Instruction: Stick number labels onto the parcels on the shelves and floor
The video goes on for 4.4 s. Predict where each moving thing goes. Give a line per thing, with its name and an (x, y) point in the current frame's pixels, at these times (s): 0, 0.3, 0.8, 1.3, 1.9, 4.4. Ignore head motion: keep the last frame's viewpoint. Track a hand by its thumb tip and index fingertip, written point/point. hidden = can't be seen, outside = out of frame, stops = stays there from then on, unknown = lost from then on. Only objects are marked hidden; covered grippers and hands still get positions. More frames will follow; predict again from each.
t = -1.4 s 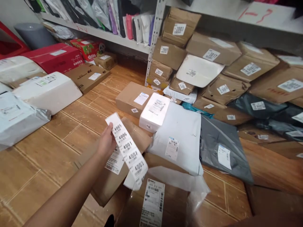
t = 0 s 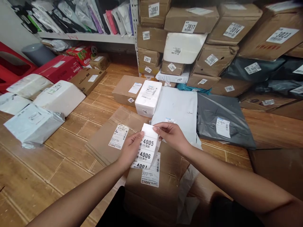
long strip of number labels: (147, 149) (144, 149) (141, 153) (143, 146) (141, 151) (137, 150)
number label 4001: (142, 166) (139, 167) (138, 166) (139, 157) (137, 159) (137, 152)
number label 4005: (148, 143) (146, 143) (143, 143) (147, 135) (145, 137) hidden
number label 4006: (145, 156) (142, 156) (141, 155) (143, 146) (142, 148) (137, 140)
left hand: (145, 132)/(147, 138) (148, 135)/(145, 142) (142, 130)/(136, 142) (144, 132)/(143, 133) (145, 134)/(143, 139) (130, 140)/(133, 149)
right hand: (152, 128)/(151, 129) (150, 133)/(151, 122) (142, 144)/(144, 135) (147, 139)/(148, 127) (146, 137)/(147, 138) unknown

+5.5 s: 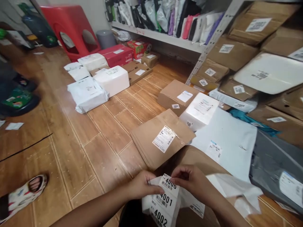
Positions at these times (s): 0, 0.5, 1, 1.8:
long strip of number labels: (164, 202) (144, 198) (145, 204) hidden
number label 4002: (160, 218) (147, 190) (149, 205) hidden
number label 4003: hidden (145, 203) (145, 217) hidden
left hand: (165, 192)/(159, 193) (140, 184)/(141, 185) (142, 190)/(140, 194) unknown
right hand: (171, 177)/(173, 178) (128, 156)/(128, 156) (129, 163)/(126, 164) unknown

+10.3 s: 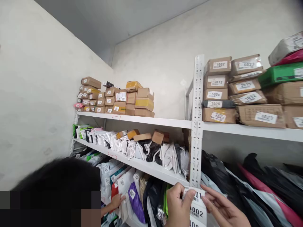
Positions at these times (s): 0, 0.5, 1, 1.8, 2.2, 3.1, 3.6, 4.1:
long strip of number labels: (196, 209) (153, 155) (150, 160) (129, 135) (128, 125) (125, 121) (126, 118) (127, 116)
number label 4001: (196, 195) (153, 141) (148, 140) (130, 109) stops
number label 4002: (196, 212) (154, 149) (149, 148) (129, 129) (129, 117) (127, 102) (130, 98) (130, 98)
number label 4003: (195, 224) (153, 157) (149, 156) (129, 134) (129, 122) (127, 112) (129, 109) (129, 103)
number label 4004: hidden (152, 165) (150, 166) (129, 138) (128, 125) (126, 117) (127, 115) (128, 108)
number label 4006: hidden hidden (151, 173) (133, 139) (128, 128) (125, 122) (127, 119) (127, 113)
number label 4007: hidden hidden hidden hidden (128, 131) (125, 127) (126, 124) (127, 119)
left hand: (193, 187)/(184, 200) (155, 143)/(155, 148) (151, 142)/(151, 144) (128, 126)/(130, 128) (126, 115)/(126, 121) (127, 111)/(127, 113) (125, 108)/(125, 113) (126, 102)/(127, 106)
right hand: (203, 199)/(198, 187) (157, 138)/(157, 140) (149, 138)/(151, 139) (130, 106)/(129, 105) (126, 115)/(126, 115) (127, 100)/(126, 101) (130, 98)/(130, 96) (127, 102)/(128, 102)

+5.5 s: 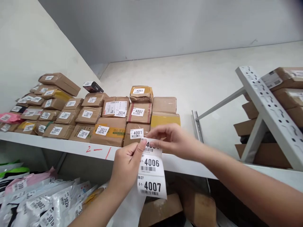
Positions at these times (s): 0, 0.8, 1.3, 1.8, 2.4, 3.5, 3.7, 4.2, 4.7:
long strip of number labels: (151, 170) (159, 203) (159, 188) (164, 182) (161, 183) (167, 182) (166, 185) (151, 161) (161, 156)
small plain brown cardboard box: (164, 105) (164, 105) (164, 105) (164, 105) (164, 105) (164, 105) (164, 105) (174, 104) (182, 101)
number label 4004: (151, 147) (167, 145) (165, 145) (169, 144) (169, 144) (169, 144) (169, 144) (169, 144) hidden
number label 4006: (151, 164) (161, 187) (161, 175) (168, 152) (163, 122) (171, 123) (171, 123) (171, 123) hidden
number label 4007: (151, 187) (160, 212) (161, 195) (165, 169) (164, 155) (170, 107) (165, 104) (177, 104) (186, 103)
left hand: (147, 143)/(142, 158) (160, 177)/(144, 192) (157, 168)/(142, 185) (164, 145)/(164, 155) (165, 156)/(159, 168) (166, 138)/(158, 151) (165, 148)/(158, 161) (159, 106)/(159, 111) (172, 104)/(171, 109)
right hand: (148, 144)/(145, 141) (169, 140)/(169, 142) (169, 144)/(164, 147) (171, 147)/(170, 149) (166, 120)/(164, 110) (175, 105)/(174, 106) (169, 101)/(168, 102) (178, 94)/(180, 94) (185, 105)/(193, 92)

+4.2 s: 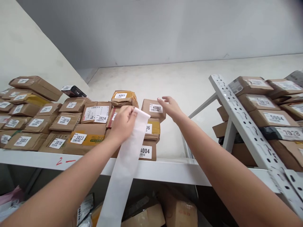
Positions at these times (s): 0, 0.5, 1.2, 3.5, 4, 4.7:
long strip of number labels: (124, 170) (134, 164) (140, 168) hidden hidden hidden
small plain brown cardboard box: (154, 108) (162, 104) (161, 92) hidden hidden hidden
number label 4007: (156, 108) (162, 107) (158, 116) hidden hidden hidden
left hand: (135, 111)/(136, 116) (147, 109)/(147, 114) (143, 121)/(144, 124) unknown
right hand: (158, 99)/(161, 99) (161, 110)/(169, 97) (162, 116)/(171, 106) unknown

